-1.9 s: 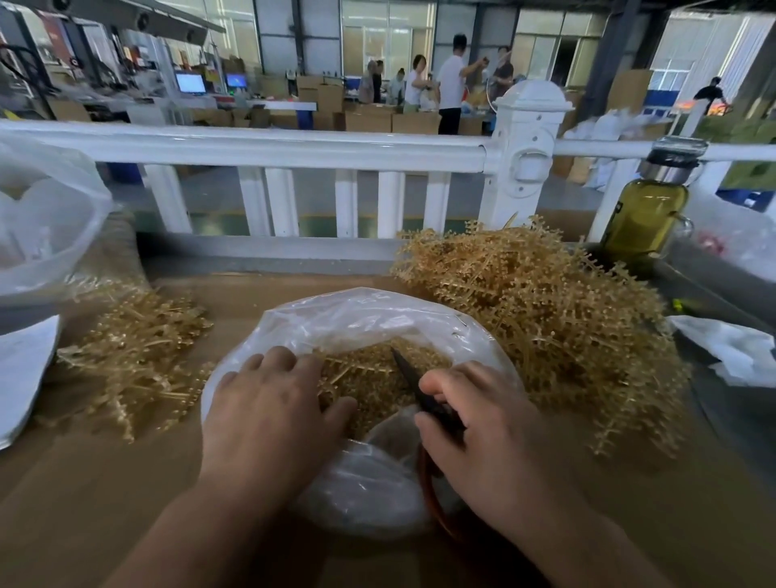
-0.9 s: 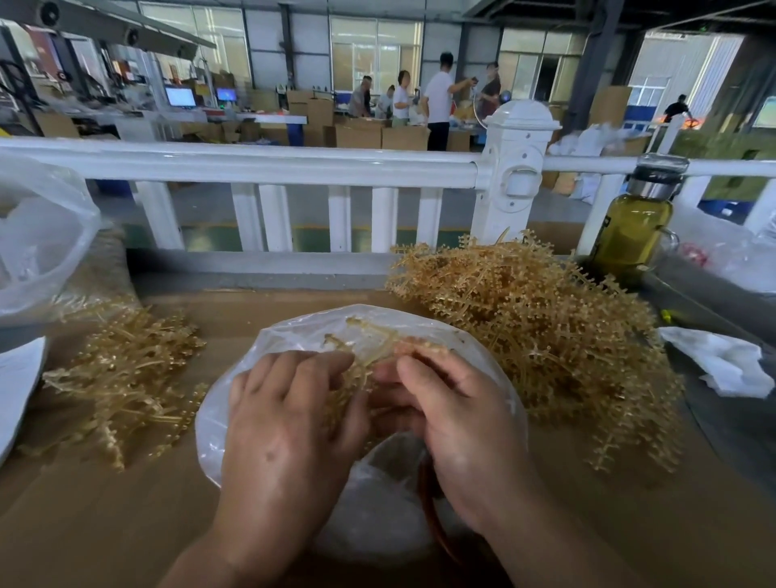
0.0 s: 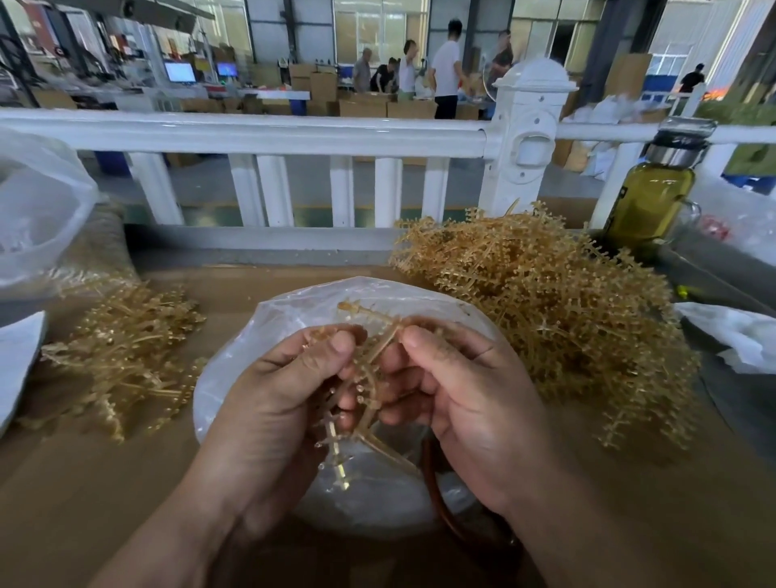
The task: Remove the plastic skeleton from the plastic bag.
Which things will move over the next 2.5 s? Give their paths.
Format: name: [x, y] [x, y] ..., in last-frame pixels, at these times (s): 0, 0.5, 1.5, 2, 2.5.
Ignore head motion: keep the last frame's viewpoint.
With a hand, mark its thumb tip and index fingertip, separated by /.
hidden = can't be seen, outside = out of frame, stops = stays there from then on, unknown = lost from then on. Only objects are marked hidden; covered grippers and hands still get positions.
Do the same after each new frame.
amber branched plastic skeleton: [367, 382] [370, 370] [387, 354] [394, 357] [366, 335]
left hand: [373, 345]/[372, 340] [342, 337]/[358, 338] [360, 360]/[378, 353] [376, 373]/[386, 386] [354, 345]/[354, 361]
right hand: [405, 335]/[385, 352] [422, 327]/[397, 343] [460, 301]/[433, 316] [462, 302]/[439, 314] [457, 316]/[447, 322]

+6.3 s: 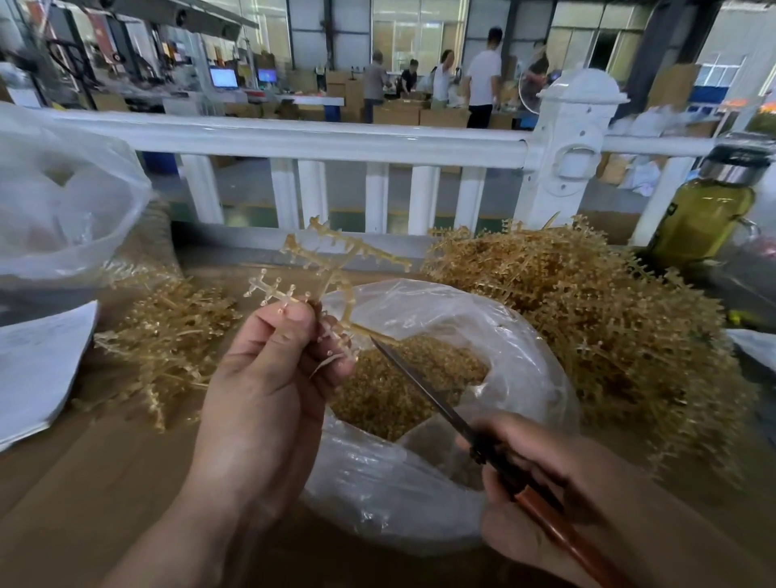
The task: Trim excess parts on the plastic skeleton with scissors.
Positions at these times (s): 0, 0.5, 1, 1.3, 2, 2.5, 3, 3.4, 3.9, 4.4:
red-handled scissors: hidden [496, 454] [481, 460] [477, 465] [481, 460] [487, 461] [489, 457] [500, 456] stops
amber branched plastic skeleton: [335, 289] [338, 287] [343, 294] [337, 295] [347, 301] [357, 310] [358, 318] [365, 315] [374, 318] [369, 320]
left hand: [306, 310]/[313, 327] [311, 310]/[318, 329] [322, 322]/[331, 339] [318, 322]/[323, 343] [326, 328]/[328, 349] [344, 333]/[336, 352] [370, 367]/[349, 360] [389, 365]/[360, 351] [407, 391]/[374, 368] [388, 382]/[369, 369]

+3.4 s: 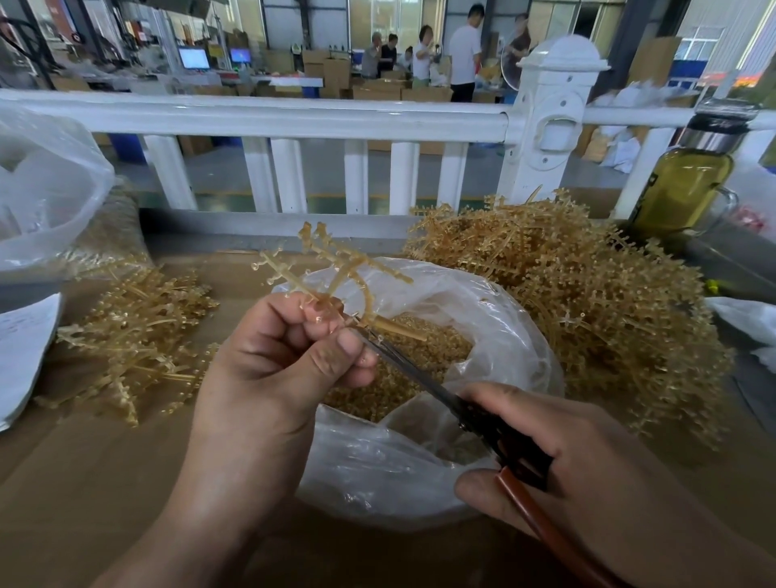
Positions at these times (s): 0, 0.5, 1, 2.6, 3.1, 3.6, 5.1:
amber branched plastic skeleton: [342, 289] [353, 293] [348, 295] [336, 298] [342, 294] [342, 292] [347, 306]
left hand: [370, 341]/[339, 328] [391, 368]/[355, 346] [370, 359]/[349, 347] [364, 344]/[340, 341] [368, 349]/[350, 342] [366, 349]/[347, 342] [353, 335]/[357, 354]
right hand: [463, 525]/[435, 404] [465, 508]/[441, 411] [456, 506]/[440, 422] [458, 514]/[438, 437] [470, 506]/[447, 404] [470, 499]/[450, 398] [451, 492]/[443, 408]

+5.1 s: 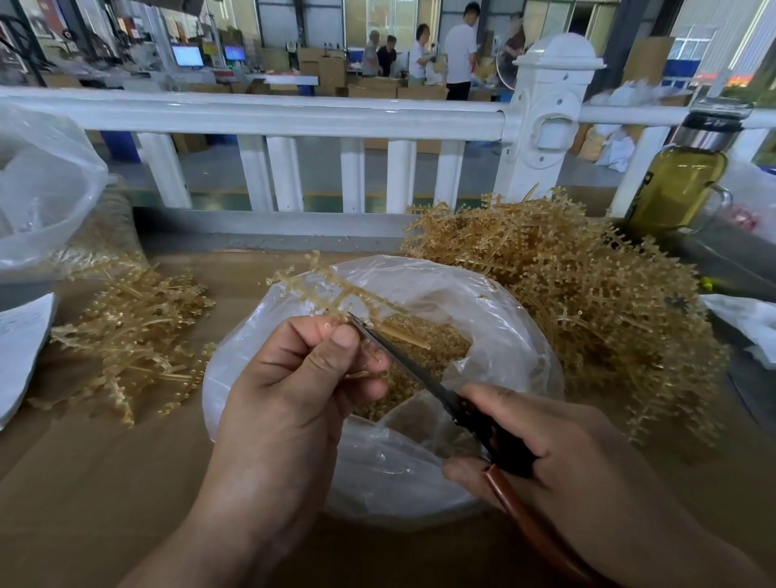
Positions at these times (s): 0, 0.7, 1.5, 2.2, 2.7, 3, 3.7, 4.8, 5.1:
amber branched plastic skeleton: [344, 306] [338, 305] [360, 299] [361, 300] [359, 309] [368, 311] [361, 309] [363, 321] [362, 321]
left hand: [351, 335]/[355, 354] [346, 336]/[351, 352] [356, 341]/[365, 355] [359, 343]/[363, 352] [356, 342]/[360, 352] [348, 329]/[347, 345] [336, 331]/[341, 349] [345, 318]/[343, 346] [331, 326]/[340, 341]
right hand: [449, 490]/[441, 406] [442, 497]/[427, 417] [444, 490]/[429, 416] [447, 490]/[432, 407] [447, 486]/[439, 410] [445, 480]/[439, 393] [448, 476]/[442, 396] [446, 495]/[439, 422] [442, 484]/[436, 402]

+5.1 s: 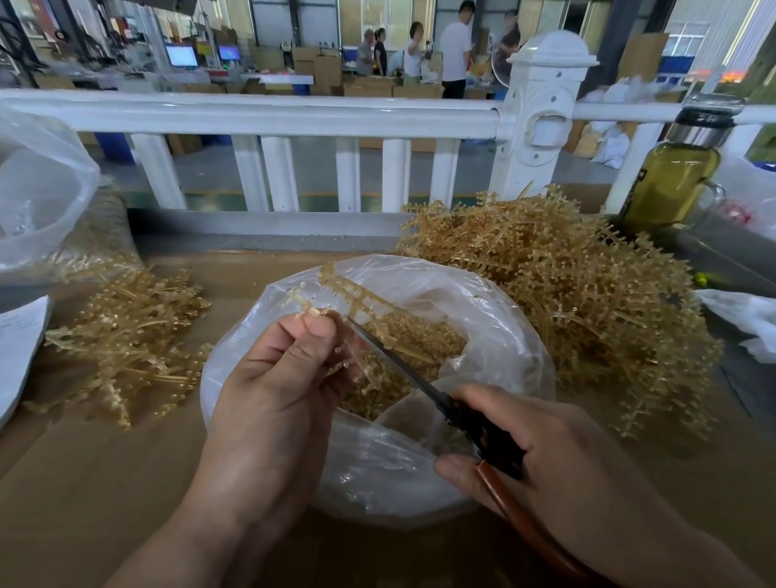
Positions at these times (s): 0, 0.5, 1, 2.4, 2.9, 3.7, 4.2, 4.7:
amber branched plastic skeleton: [358, 320] [359, 329] [356, 333] [361, 336] [363, 339] [368, 353] stops
left hand: [327, 325]/[336, 340] [336, 329]/[338, 347] [346, 336]/[344, 350] [343, 337]/[342, 360] [334, 329]/[340, 351] [348, 336]/[352, 361] [339, 332]/[350, 351] [345, 337]/[353, 355]
right hand: [439, 481]/[433, 400] [441, 474]/[437, 395] [440, 466]/[435, 392] [442, 470]/[436, 402] [433, 476]/[430, 390] [437, 462]/[440, 398] [436, 482]/[433, 391] [436, 479]/[435, 390]

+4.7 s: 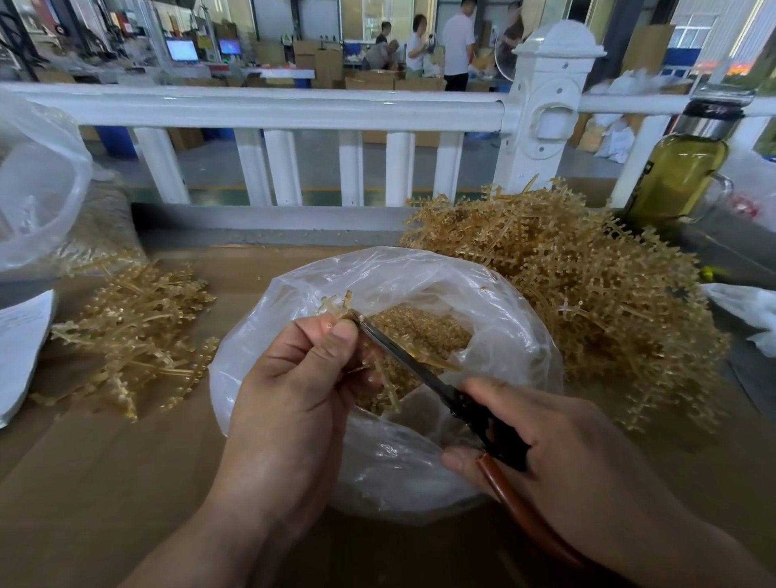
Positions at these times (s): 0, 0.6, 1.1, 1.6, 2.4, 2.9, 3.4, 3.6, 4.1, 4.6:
amber branched plastic skeleton: [371, 342] [376, 340] [375, 342] [376, 349] [378, 346] [383, 344] [386, 351] [386, 351] [388, 350] [392, 363]
left hand: [352, 330]/[360, 348] [355, 327]/[362, 350] [352, 330]/[363, 352] [336, 319]/[349, 338] [336, 324]/[348, 343] [345, 326]/[355, 341] [348, 330]/[358, 345] [348, 328]/[358, 347] [348, 326]/[358, 344] [369, 335]/[368, 349]
right hand: [444, 471]/[441, 383] [453, 464]/[434, 379] [450, 466]/[434, 385] [447, 463]/[439, 391] [446, 475]/[437, 376] [449, 474]/[437, 378] [445, 467]/[433, 380] [448, 465]/[439, 368] [449, 467]/[435, 380] [447, 468]/[439, 380]

